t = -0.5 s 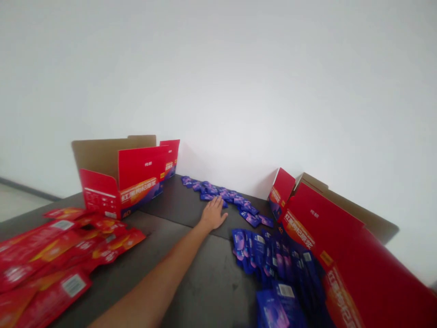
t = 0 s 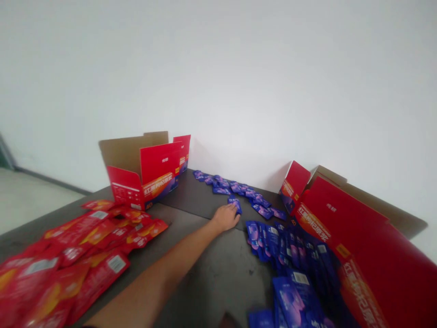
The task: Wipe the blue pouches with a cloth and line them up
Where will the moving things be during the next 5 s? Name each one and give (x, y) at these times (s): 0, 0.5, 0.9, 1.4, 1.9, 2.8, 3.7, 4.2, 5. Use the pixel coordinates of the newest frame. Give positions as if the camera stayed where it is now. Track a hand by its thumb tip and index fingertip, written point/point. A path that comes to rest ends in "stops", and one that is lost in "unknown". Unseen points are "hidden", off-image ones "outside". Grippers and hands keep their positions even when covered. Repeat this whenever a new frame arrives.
reddish-brown cloth: hidden hidden outside outside (185, 281) (181, 282) (169, 305) (169, 305) outside
blue pouch: (234, 206) (190, 299) outside (176, 306) outside outside outside outside outside
left hand: (240, 216)/(238, 209) outside/(194, 311) outside outside outside outside outside outside outside

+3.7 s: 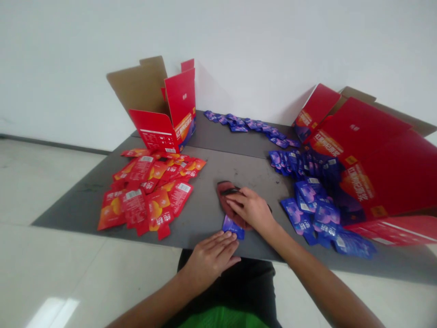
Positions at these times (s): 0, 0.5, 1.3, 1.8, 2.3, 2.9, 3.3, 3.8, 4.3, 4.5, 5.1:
reddish-brown cloth: (232, 202) (232, 202) (236, 211) (256, 195) (275, 241) (274, 240) (272, 241) (226, 216) (223, 225) (245, 187) (237, 193)
blue pouch: (234, 225) (233, 225) (226, 226) (236, 218) (237, 215) (244, 204) (236, 218) (236, 211) (236, 205) (231, 218) (231, 221)
left hand: (240, 258)/(239, 245) (240, 258)/(239, 245) (240, 259)/(238, 245) (244, 257)/(243, 231) (244, 212)/(236, 198) (241, 213)/(243, 214) (232, 254)/(236, 235) (233, 257)/(236, 245) (233, 258)/(235, 249) (233, 257)/(235, 245) (232, 255)/(235, 246)
right hand: (230, 202)/(226, 198) (231, 202)/(227, 198) (235, 208)/(231, 202) (255, 190)/(252, 182) (277, 238)/(275, 226) (278, 240)/(275, 227) (274, 234)/(271, 221) (224, 218)/(219, 212) (225, 220)/(218, 213) (240, 192)/(237, 186) (236, 197)/(231, 191)

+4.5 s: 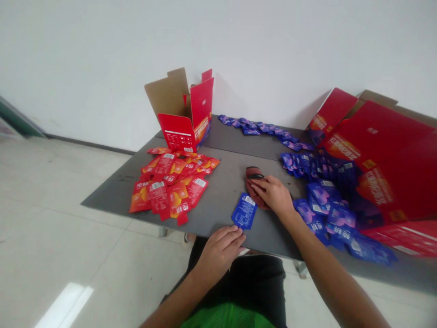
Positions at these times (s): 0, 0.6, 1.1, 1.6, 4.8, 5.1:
reddish-brown cloth: (257, 186) (249, 190) (243, 198) (242, 198) hidden hidden
blue pouch: (244, 212) (244, 215) (241, 222) (239, 220) hidden hidden
left hand: (245, 248)/(247, 237) (244, 246)/(247, 238) (244, 245)/(247, 239) (244, 245)/(247, 239) (264, 147)/(259, 143) (259, 139)/(254, 131)
right hand: (253, 190)/(249, 185) (248, 194)/(243, 188) (244, 200)/(238, 194) (244, 200)/(239, 193) unknown

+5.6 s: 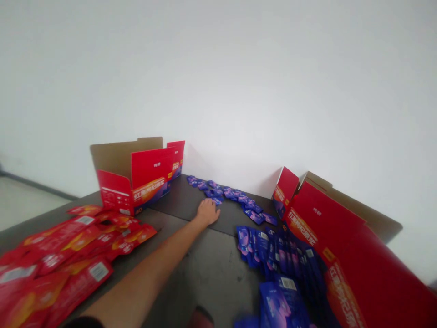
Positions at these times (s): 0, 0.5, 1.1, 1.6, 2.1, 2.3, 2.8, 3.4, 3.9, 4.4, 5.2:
reddish-brown cloth: hidden outside outside (143, 321) (159, 301) (152, 312) (153, 302) outside outside outside (156, 300)
blue pouch: (215, 201) (178, 282) outside outside outside outside outside (168, 298) (170, 289) (160, 313) outside
left hand: (222, 211)/(217, 205) outside/(184, 299) outside outside outside outside outside outside outside outside outside

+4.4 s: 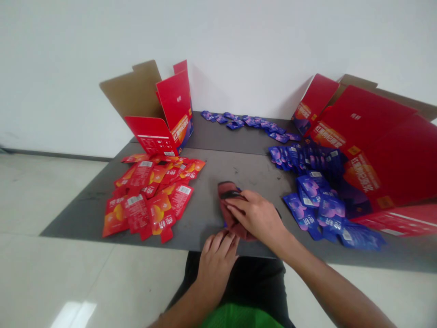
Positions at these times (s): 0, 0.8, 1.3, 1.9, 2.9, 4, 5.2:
reddish-brown cloth: (233, 208) (231, 196) (232, 202) (234, 191) (278, 230) (237, 188) (226, 221)
blue pouch: (236, 201) (235, 220) (232, 224) (235, 216) (238, 205) (234, 215) (237, 201)
left hand: (233, 250)/(238, 237) (232, 248)/(239, 233) (233, 249)/(238, 234) (234, 251)/(239, 232) (241, 191)/(236, 196) (235, 259)/(244, 247) (235, 259)/(245, 249)
right hand: (232, 206)/(227, 201) (230, 196)/(227, 192) (229, 202)/(225, 198) (231, 192)/(228, 189) (281, 226)/(277, 213) (235, 193)/(231, 188) (227, 217)/(222, 213)

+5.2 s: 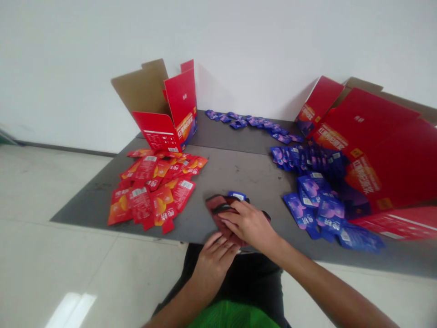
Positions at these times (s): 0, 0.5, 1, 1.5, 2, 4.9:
reddish-brown cloth: (226, 216) (227, 216) (227, 215) (259, 201) (273, 221) hidden
blue pouch: (237, 198) (237, 197) (237, 196) (237, 211) (237, 223) hidden
left hand: (233, 252)/(243, 244) (234, 252)/(242, 244) (234, 251)/(242, 244) (244, 248)/(245, 231) (235, 247)/(241, 234) (286, 141)/(287, 139)
right hand: (227, 212)/(222, 208) (229, 213)/(223, 209) (228, 212)/(223, 207) (261, 197)/(254, 187) (275, 218)/(271, 207) unknown

